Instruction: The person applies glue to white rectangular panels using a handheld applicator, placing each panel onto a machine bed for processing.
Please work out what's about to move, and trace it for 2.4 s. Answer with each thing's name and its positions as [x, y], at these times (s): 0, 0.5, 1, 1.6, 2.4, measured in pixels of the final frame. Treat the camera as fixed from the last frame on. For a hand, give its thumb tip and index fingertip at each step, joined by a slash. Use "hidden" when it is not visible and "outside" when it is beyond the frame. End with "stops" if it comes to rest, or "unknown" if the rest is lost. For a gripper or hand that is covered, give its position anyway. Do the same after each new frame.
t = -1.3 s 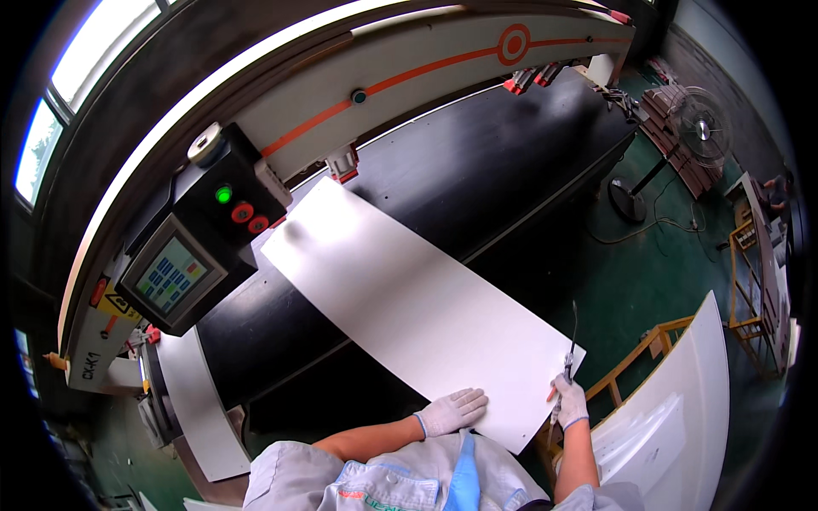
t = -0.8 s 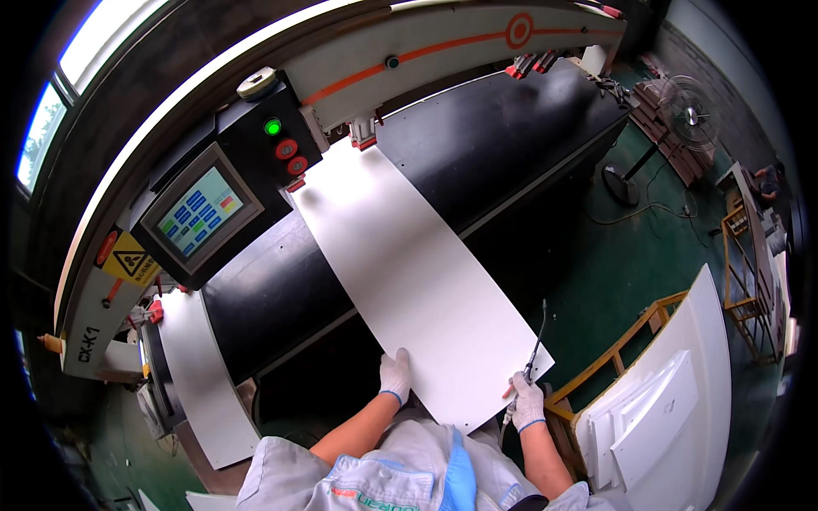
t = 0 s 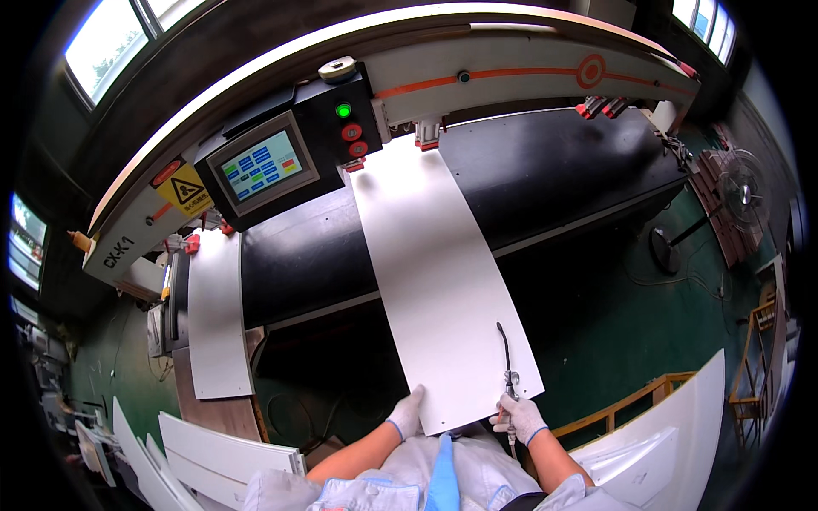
metal applicator gun with long nozzle: [510, 379] [556, 332] [553, 213] [494, 195] [458, 329]
left hand: [424, 385]/[434, 390] [426, 397]/[431, 401] [425, 397]/[427, 405] [431, 395]/[434, 408] [432, 394]/[441, 407]
right hand: [509, 395]/[506, 406] [555, 343]/[556, 357] [551, 229]/[552, 232] [500, 211]/[502, 218] [469, 342]/[480, 344]

